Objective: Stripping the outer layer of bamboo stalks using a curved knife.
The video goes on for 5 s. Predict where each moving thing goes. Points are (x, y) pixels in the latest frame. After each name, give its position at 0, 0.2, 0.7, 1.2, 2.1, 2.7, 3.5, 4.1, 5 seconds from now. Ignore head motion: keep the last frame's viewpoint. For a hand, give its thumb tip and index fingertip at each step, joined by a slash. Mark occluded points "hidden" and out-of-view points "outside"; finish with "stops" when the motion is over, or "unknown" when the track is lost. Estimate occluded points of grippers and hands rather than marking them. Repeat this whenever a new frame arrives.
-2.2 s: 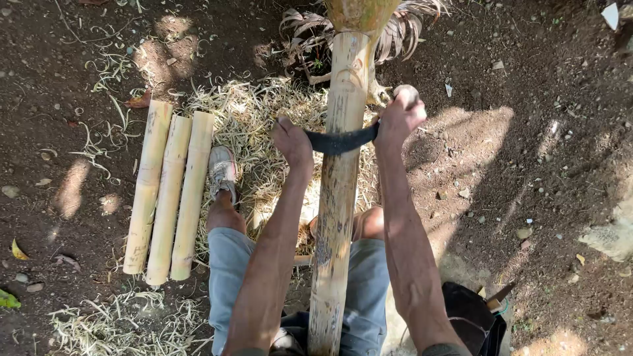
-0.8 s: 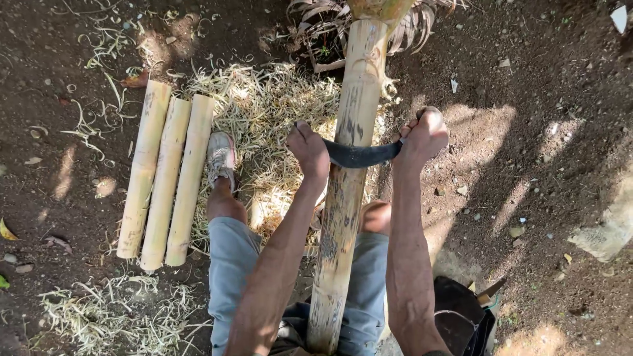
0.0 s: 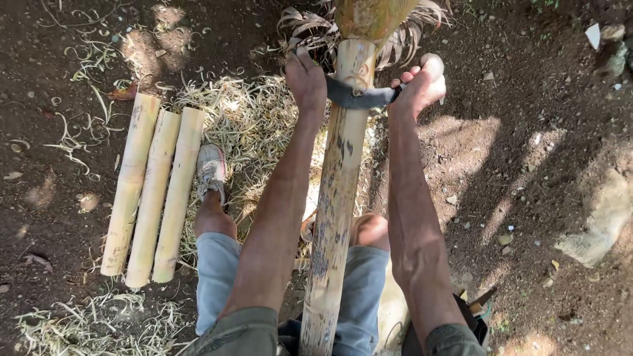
curved knife: (368, 99) (364, 113) (360, 164) (367, 120) (364, 138) (375, 96) (364, 204) (396, 235) (343, 199)
long mottled bamboo stalk: (337, 196) (337, 196) (337, 196) (337, 196) (337, 196) (337, 196) (348, 249) (335, 245) (334, 216)
left hand: (302, 50)/(311, 58) (299, 66)/(313, 76) (297, 130)/(308, 142) (305, 89)/(318, 97) (296, 108)/(308, 114) (313, 40)/(323, 57) (358, 274)/(350, 256) (352, 278)/(342, 272) (349, 274)/(322, 256)
right hand: (429, 58)/(422, 61) (423, 80)/(418, 76) (418, 124)/(422, 120) (424, 78)/(421, 78) (421, 98)/(423, 92) (449, 58)/(440, 67) (434, 190)/(426, 188) (483, 237)/(471, 231) (409, 184)/(402, 185)

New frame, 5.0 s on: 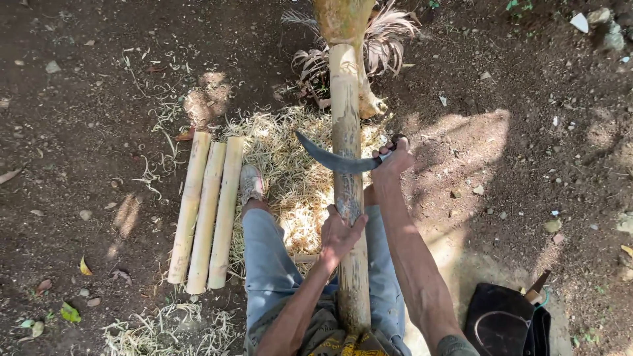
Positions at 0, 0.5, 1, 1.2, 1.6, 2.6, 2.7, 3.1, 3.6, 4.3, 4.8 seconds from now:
curved knife: (351, 166) (351, 151) (344, 142) (343, 136) (341, 105) (338, 133) (337, 123) (338, 94) (339, 147) (337, 109) (339, 94)
long mottled bamboo stalk: (348, 188) (342, 187) (330, 167) stops
left hand: (364, 218)/(340, 213) (340, 194)/(328, 192) (294, 122)/(304, 129) (293, 120)/(303, 125) (297, 88)/(305, 92) (290, 122)/(300, 129) (289, 112)/(297, 114) (289, 72)/(300, 77) (293, 125)/(301, 132) (291, 87)/(300, 92) (293, 66)/(303, 73)
right hand: (403, 140)/(398, 143) (401, 122)/(396, 123) (388, 107)/(384, 112) (381, 107)/(382, 102) (385, 72)/(378, 76) (375, 94)/(373, 94) (376, 82)/(372, 86) (381, 61)/(380, 59) (378, 115)/(376, 113) (376, 78)/(375, 82) (385, 62)/(379, 68)

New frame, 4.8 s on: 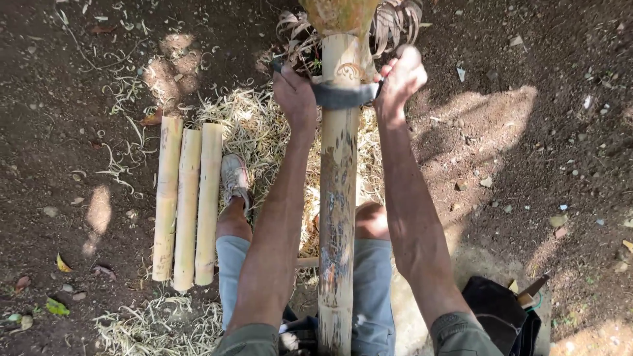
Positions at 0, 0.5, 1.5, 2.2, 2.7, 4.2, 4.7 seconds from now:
curved knife: (348, 96) (337, 167) (343, 98) (333, 157) (328, 124) (333, 141) (342, 93)
left hand: (287, 63)/(301, 71) (280, 146)/(291, 156) (288, 69)/(299, 77) (280, 128)/(289, 137) (275, 97)/(284, 107) (279, 116)/(289, 126) (287, 57)/(300, 64)
right hand: (409, 50)/(402, 59) (380, 131)/(379, 126) (404, 53)/(396, 62) (385, 118)/(378, 116) (375, 84)/(371, 88) (377, 96)/(374, 99) (390, 52)/(385, 57)

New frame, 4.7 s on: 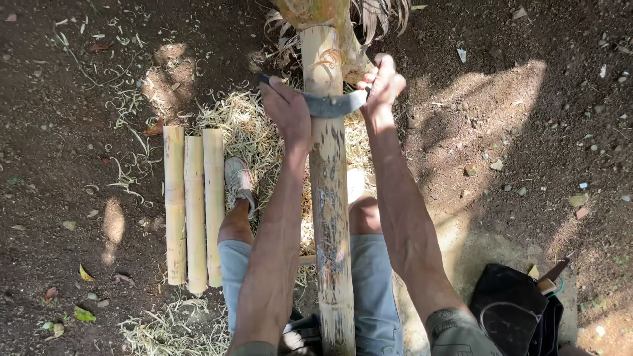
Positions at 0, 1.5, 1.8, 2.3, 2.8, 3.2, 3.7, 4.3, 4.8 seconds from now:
curved knife: (336, 105) (340, 157) (340, 157) (338, 141) (332, 110) (333, 105) (335, 154) (331, 85) (339, 145)
long mottled bamboo stalk: (329, 190) (338, 210) (343, 195) stops
left hand: (274, 75)/(288, 81) (319, 225)/(312, 211) (273, 142)/(287, 149) (271, 125)/(283, 129) (265, 90)/(276, 92) (266, 84)/(278, 87) (268, 136)/(279, 140) (260, 67)/(273, 71) (275, 127)/(286, 133)
right hand: (384, 56)/(380, 61) (398, 121)/(395, 123) (394, 111)/(393, 110) (380, 98)/(385, 91) (388, 53)/(380, 55) (386, 48)/(379, 52) (378, 106)/(376, 93) (384, 26)/(378, 20) (392, 83)/(385, 87)

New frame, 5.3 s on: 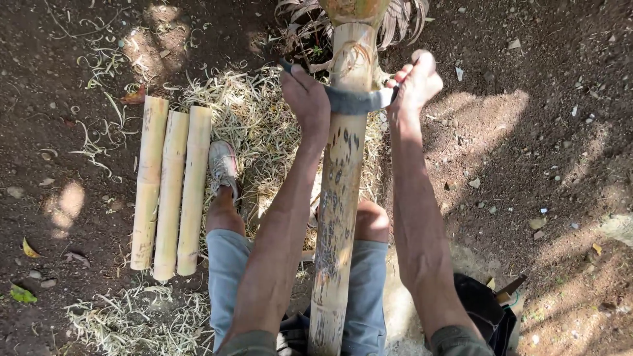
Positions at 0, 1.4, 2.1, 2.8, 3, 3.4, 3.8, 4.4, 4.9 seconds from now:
curved knife: (360, 102) (375, 80) (397, 145) (384, 142) (380, 137) (364, 112) (365, 107) (373, 131) (372, 126)
left hand: (297, 66)/(308, 72) (319, 86)/(315, 80) (326, 142)/(309, 116) (345, 144)/(341, 135) (342, 137)/(335, 128) (336, 109)/(334, 102) (338, 104)/(333, 101) (322, 115)/(305, 96) (319, 109)/(321, 110)
right hand: (420, 55)/(416, 62) (452, 57)/(438, 55) (434, 135)/(439, 136) (428, 131)/(407, 141) (424, 132)/(419, 118) (378, 109)/(386, 112) (381, 109)/(390, 114) (386, 113)/(385, 104) (387, 120)/(376, 100)

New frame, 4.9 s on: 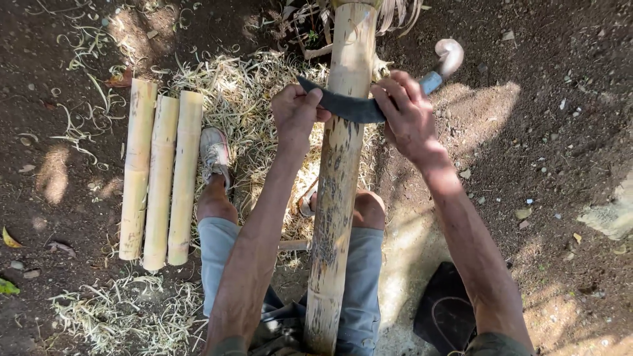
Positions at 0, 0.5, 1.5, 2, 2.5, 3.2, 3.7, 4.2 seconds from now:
curved knife: (370, 111) (375, 107) (368, 102) (367, 100) (367, 99) (369, 88) (377, 72) (366, 112)
left hand: (318, 92)/(320, 94) (317, 87)/(318, 89) (313, 91)/(315, 93) (312, 89)/(315, 93) (316, 86)/(318, 89) (314, 76)/(316, 81) (316, 56)/(318, 59) (306, 97)/(310, 102)
right hand: (385, 105)/(376, 84) (451, 54)/(437, 51) (437, 27)/(427, 42) (431, 36)/(426, 53) (423, 35)/(418, 48) (443, 18)/(429, 36) (459, 11)/(441, 21) (358, 123)/(373, 93)

